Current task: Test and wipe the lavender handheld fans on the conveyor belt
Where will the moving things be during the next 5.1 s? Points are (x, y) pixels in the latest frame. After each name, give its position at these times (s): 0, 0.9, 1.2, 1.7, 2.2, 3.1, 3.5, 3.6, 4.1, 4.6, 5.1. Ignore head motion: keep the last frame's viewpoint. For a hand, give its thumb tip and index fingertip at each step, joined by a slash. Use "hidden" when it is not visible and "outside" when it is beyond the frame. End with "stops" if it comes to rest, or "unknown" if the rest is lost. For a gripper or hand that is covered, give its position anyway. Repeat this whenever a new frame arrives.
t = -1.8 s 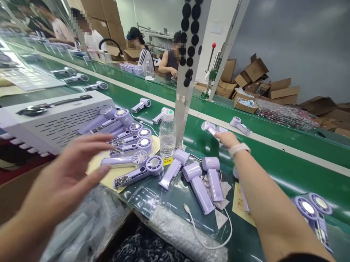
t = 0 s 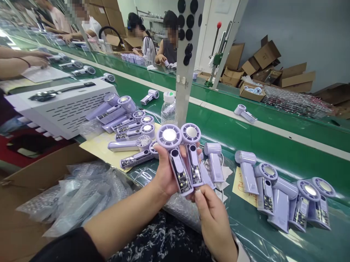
lavender handheld fan: (174, 156) (170, 163) (176, 160) (186, 177) (189, 186) (193, 187) (193, 187) (192, 187) (191, 189) stops
lavender handheld fan: (192, 151) (189, 155) (187, 165) (192, 191) (196, 201) hidden hidden hidden hidden hidden hidden
left hand: (158, 142)/(183, 158) (151, 154)/(182, 164) (168, 141)/(185, 162) (190, 152)/(204, 171) (196, 162)/(205, 184) (199, 163)/(209, 184) (200, 163)/(211, 185) (200, 164)/(211, 184) (196, 164)/(210, 183) (197, 164)/(211, 183) (198, 164)/(211, 186)
right hand: (196, 193)/(191, 209) (193, 190)/(188, 207) (197, 177)/(197, 164) (197, 184)/(192, 178) (204, 189)/(198, 184) (206, 187)/(202, 192) (204, 189)/(200, 194) (203, 189)/(200, 194) (205, 187)/(200, 189) (204, 184)/(201, 185) (202, 185)/(199, 185)

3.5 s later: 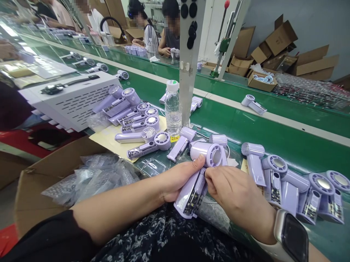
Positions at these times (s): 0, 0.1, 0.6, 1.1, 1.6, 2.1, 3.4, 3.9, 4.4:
lavender handheld fan: (197, 177) (196, 177) (195, 178) (196, 179) (195, 180) (195, 180) hidden hidden (213, 159)
right hand: (208, 178)/(205, 183) (208, 178)/(205, 183) (209, 176)/(205, 178) (209, 173)/(206, 175) (207, 174)/(203, 174) (205, 188)/(199, 191) outside outside (254, 195)/(249, 174)

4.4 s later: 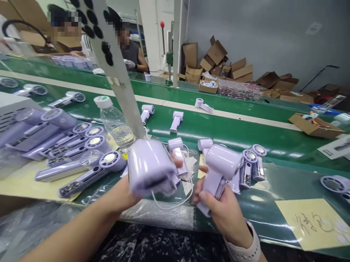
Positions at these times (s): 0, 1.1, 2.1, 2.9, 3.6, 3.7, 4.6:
lavender handheld fan: (152, 169) (156, 172) (162, 171) (168, 170) (167, 181) (168, 178) (180, 181)
lavender handheld fan: (217, 175) (196, 177) (198, 180) (201, 183) (200, 184) (202, 189) (207, 185)
left hand: (154, 166)/(167, 157) (162, 191)/(169, 171) (168, 181)/(172, 172) (172, 169)/(174, 172) (177, 196)/(183, 176) (177, 183)/(184, 179) (178, 185)/(181, 165)
right hand: (194, 188)/(194, 170) (193, 188)/(187, 181) (196, 183)/(191, 176) (207, 180)/(194, 182) (210, 178)/(198, 180) (208, 176)/(195, 184) (214, 175)/(207, 166)

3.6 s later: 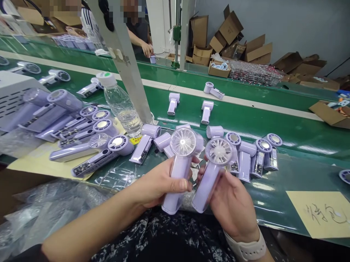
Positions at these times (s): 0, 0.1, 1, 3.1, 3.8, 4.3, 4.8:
lavender handheld fan: (179, 166) (180, 164) (191, 168) (146, 183) (201, 196) (345, 189) hidden
lavender handheld fan: (212, 171) (214, 176) (220, 173) (300, 213) (186, 209) (327, 174) outside
lavender handheld fan: (163, 143) (163, 143) (163, 143) (163, 143) (163, 143) (172, 154) (149, 146)
lavender handheld fan: (207, 111) (207, 111) (207, 111) (207, 111) (207, 111) (207, 111) (180, 122)
left hand: (192, 183)/(194, 163) (190, 169)/(195, 165) (192, 171)/(192, 151) (155, 147)/(156, 114) (207, 191)/(196, 149) (170, 146)/(161, 138) (149, 131)/(161, 139)
right hand: (223, 166)/(210, 168) (222, 164)/(208, 171) (228, 163)/(219, 153) (278, 190)/(268, 150) (197, 186)/(187, 168) (325, 175)/outside unknown

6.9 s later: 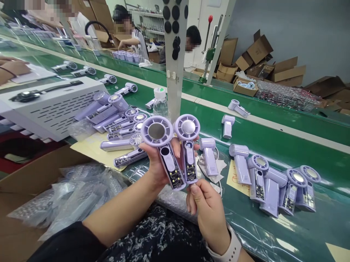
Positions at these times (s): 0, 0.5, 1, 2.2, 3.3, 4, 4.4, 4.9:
lavender handheld fan: (165, 151) (173, 156) (182, 155) (209, 164) (173, 162) (185, 165) (199, 170) (201, 171)
lavender handheld fan: (189, 146) (194, 150) (195, 145) (237, 174) (201, 175) (200, 179) stops
white USB cable: (220, 188) (219, 189) (201, 207) stops
left hand: (146, 139)/(177, 157) (151, 152)/(187, 165) (181, 157)/(190, 148) (210, 182)/(208, 168) (179, 176)/(183, 165) (95, 142)/(97, 147) (115, 133)/(114, 137) (198, 178)/(199, 167)
right hand: (192, 181)/(189, 198) (201, 180)/(194, 198) (206, 167)/(200, 158) (230, 184)/(224, 175) (198, 185)/(202, 169) (183, 179)/(183, 173) (189, 195)/(191, 176) (187, 194)/(194, 164)

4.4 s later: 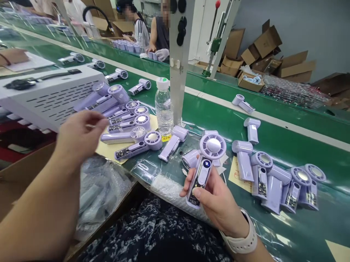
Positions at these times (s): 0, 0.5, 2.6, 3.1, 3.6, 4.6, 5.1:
lavender handheld fan: (206, 166) (205, 167) (94, 126) (127, 100) stops
lavender handheld fan: (190, 160) (190, 160) (190, 160) (190, 160) (190, 160) (204, 160) (199, 160)
lavender handheld fan: (252, 129) (252, 129) hidden hidden (246, 142) (173, 157) (174, 153)
left hand: (116, 125)/(116, 129) (202, 174)/(203, 163) (99, 130)/(89, 118) (134, 106)/(133, 91) (156, 124)/(160, 125) (180, 163)/(189, 157) (171, 150)/(184, 153)
right hand: (193, 191)/(195, 172) (190, 190)/(197, 159) unknown

